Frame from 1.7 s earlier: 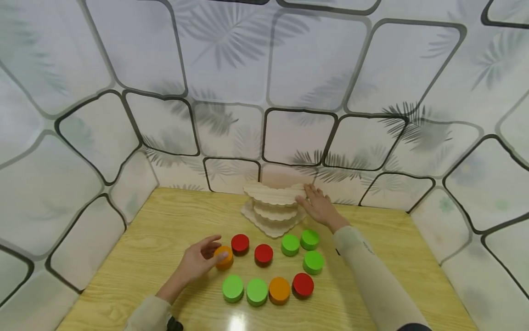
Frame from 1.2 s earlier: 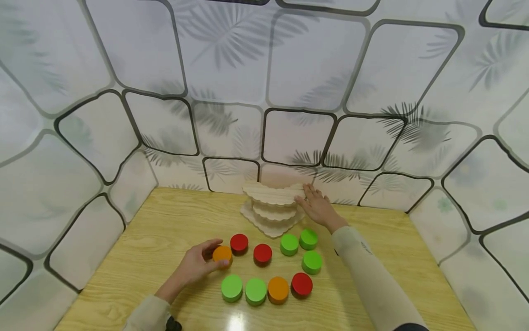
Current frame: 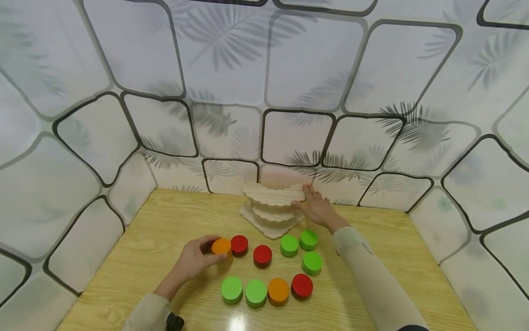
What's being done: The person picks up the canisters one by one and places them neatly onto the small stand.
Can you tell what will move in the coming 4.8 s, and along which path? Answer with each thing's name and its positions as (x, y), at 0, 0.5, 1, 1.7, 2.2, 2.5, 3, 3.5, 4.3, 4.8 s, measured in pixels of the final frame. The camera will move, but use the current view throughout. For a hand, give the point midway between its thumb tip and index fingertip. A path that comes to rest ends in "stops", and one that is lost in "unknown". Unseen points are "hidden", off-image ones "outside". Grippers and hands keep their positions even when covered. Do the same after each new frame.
orange canister: (222, 248) (232, 229) (246, 215) (258, 201) (265, 194) (267, 192) (278, 188) (287, 185) (297, 184) (297, 184)
left hand: (225, 245) (235, 226) (249, 213) (261, 200) (267, 194) (270, 191) (281, 187) (290, 185) (300, 184) (300, 183)

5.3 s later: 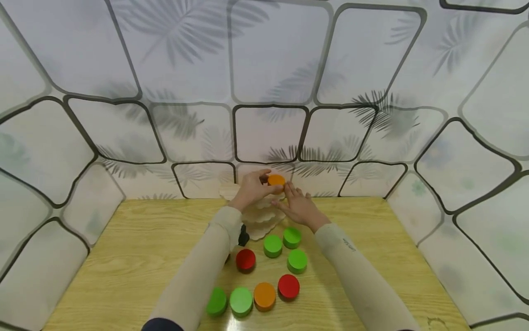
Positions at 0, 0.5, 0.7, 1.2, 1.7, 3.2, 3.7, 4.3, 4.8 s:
left hand: (276, 178) (262, 181) (250, 187) (222, 208) (217, 227) (217, 248) stops

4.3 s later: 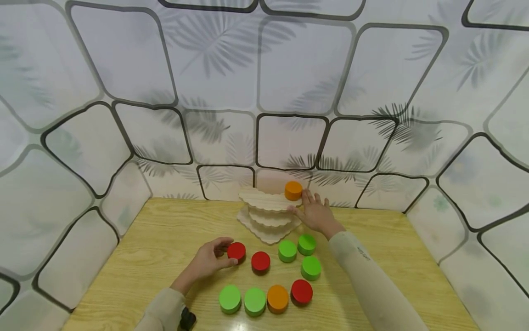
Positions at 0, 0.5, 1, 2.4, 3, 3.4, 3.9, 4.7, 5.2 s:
red canister: (236, 252) (237, 252) (235, 252) (251, 218) (259, 206) (264, 202) (268, 200) (273, 197) (276, 195)
left hand: (236, 249) (236, 250) (236, 251) (252, 217) (259, 206) (265, 202) (270, 200) (274, 197) (277, 195)

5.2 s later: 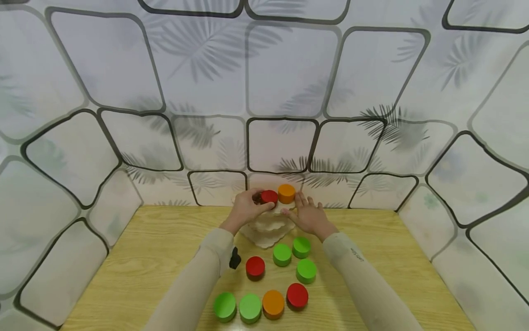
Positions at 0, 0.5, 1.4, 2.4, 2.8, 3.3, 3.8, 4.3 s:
left hand: (270, 198) (273, 197) (273, 197) (264, 199) (254, 208) (240, 234) (238, 258) (228, 281)

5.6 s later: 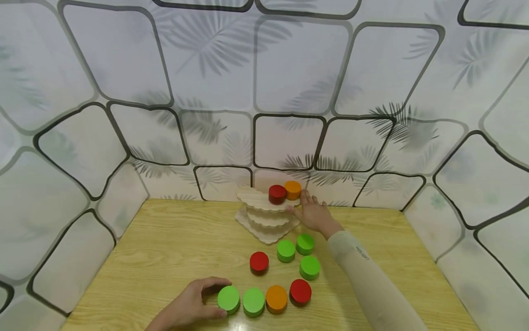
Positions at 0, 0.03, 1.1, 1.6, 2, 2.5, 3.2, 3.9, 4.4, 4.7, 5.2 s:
green canister: (228, 299) (228, 299) (226, 290) (227, 262) (233, 237) (240, 221) (251, 203) (254, 196) (256, 195) stops
left hand: (230, 296) (230, 296) (228, 285) (229, 257) (234, 234) (240, 220) (252, 202) (255, 195) (258, 193) stops

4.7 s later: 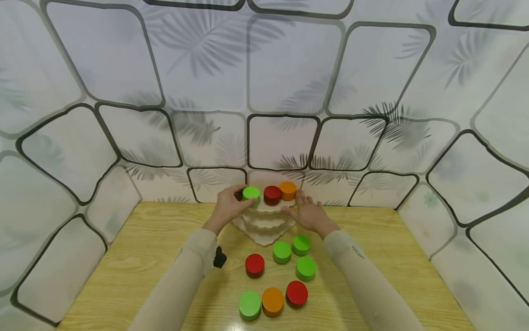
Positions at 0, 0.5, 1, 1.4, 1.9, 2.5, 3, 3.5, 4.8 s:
left hand: (253, 193) (254, 193) (254, 192) (254, 192) (248, 192) (241, 211) (246, 235) (253, 252) (256, 260)

